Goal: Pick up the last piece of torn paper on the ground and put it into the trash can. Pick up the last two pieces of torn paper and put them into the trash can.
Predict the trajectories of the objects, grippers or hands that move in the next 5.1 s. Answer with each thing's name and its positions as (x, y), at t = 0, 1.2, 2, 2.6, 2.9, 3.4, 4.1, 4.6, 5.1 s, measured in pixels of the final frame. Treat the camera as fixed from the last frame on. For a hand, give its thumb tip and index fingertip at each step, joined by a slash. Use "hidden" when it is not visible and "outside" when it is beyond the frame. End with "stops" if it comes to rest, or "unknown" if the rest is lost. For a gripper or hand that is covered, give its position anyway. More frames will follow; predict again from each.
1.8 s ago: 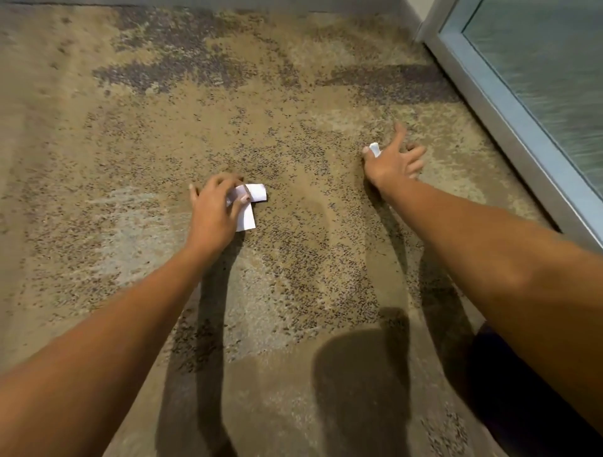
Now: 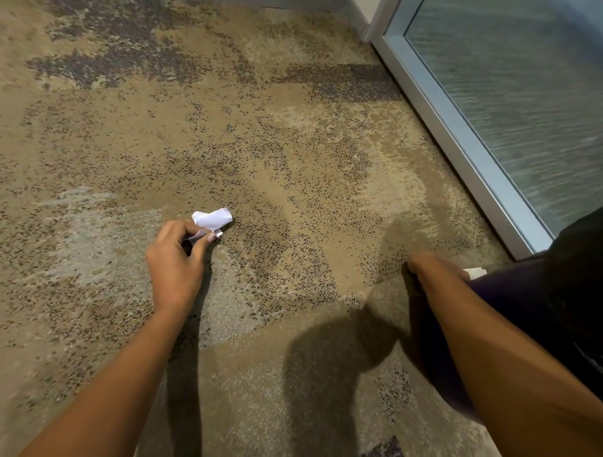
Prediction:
bunch of white paper scraps: (210, 223) (307, 389) outside hidden hidden hidden hidden hidden hidden
beige paper piece: (475, 273) (386, 275) outside (578, 339) stops
left hand: (210, 234)/(204, 235) (302, 380)/(298, 388) outside unknown
right hand: (403, 271)/(425, 273) (540, 382)/(566, 390) outside outside outside outside outside outside outside

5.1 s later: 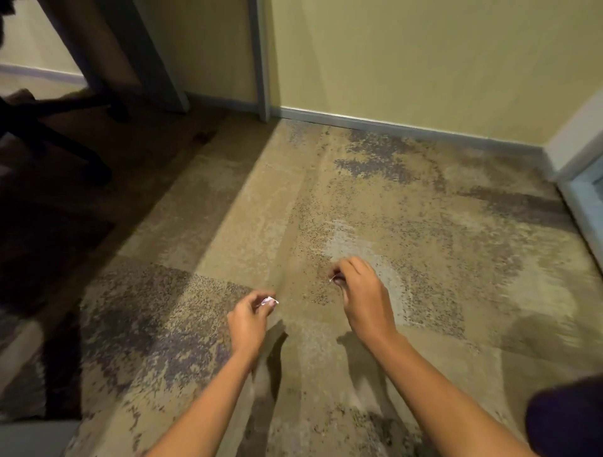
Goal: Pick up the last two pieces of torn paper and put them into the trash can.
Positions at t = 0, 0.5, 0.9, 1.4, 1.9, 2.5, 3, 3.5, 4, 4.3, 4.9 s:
flat white paper square: (335, 279) (527, 420) outside outside hidden hidden hidden hidden hidden hidden hidden
small crumpled white paper: (269, 302) (373, 378) outside outside hidden hidden hidden hidden hidden hidden hidden
left hand: (274, 304)/(276, 298) (379, 376)/(390, 368) outside outside outside outside outside outside outside outside outside
right hand: (341, 284)/(333, 277) (524, 429)/(537, 435) outside outside outside unknown

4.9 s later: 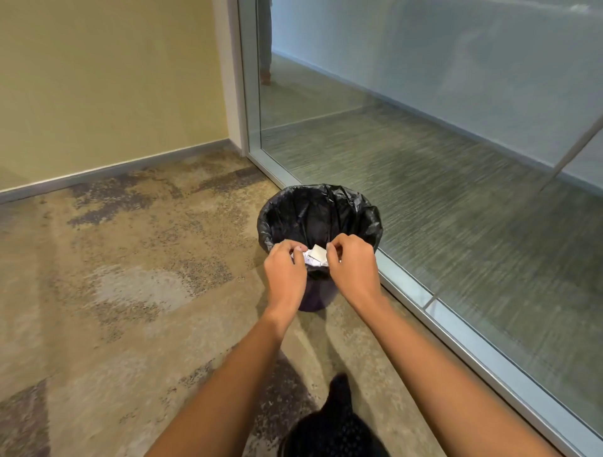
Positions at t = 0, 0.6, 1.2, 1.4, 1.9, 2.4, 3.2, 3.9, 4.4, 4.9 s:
purple trash can with black liner: (319, 237) (319, 237) (319, 237) (319, 237) (319, 237) (318, 242) (313, 240) (283, 147) (224, 88) (206, 73)
left hand: (292, 247)/(303, 248) (283, 214)/(293, 217) (318, 115)/(329, 130) (307, 104)/(318, 120) (293, 124)/(304, 137) (276, 236)/(275, 250) (285, 234)/(286, 231) (231, 102)/(227, 122) (148, 19)/(141, 8) (150, 24)/(148, 16)
right hand: (331, 243)/(333, 249) (325, 206)/(324, 215) (376, 105)/(374, 112) (387, 103)/(383, 109) (383, 139)/(379, 135) (364, 242)/(374, 248) (362, 240)/(374, 236) (348, 116)/(361, 106) (266, 51)/(277, 40) (236, 32)/(241, 22)

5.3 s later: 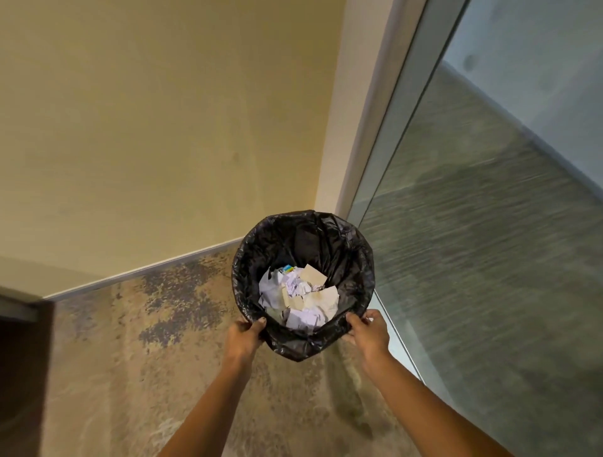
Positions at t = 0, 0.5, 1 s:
purple trash can with black liner: (303, 284) (295, 260) (293, 265)
left hand: (263, 318)/(265, 318) (266, 282)/(266, 282) (264, 292)/(256, 295)
right hand: (347, 316)/(355, 317) (326, 283)/(333, 284) (328, 289)/(338, 291)

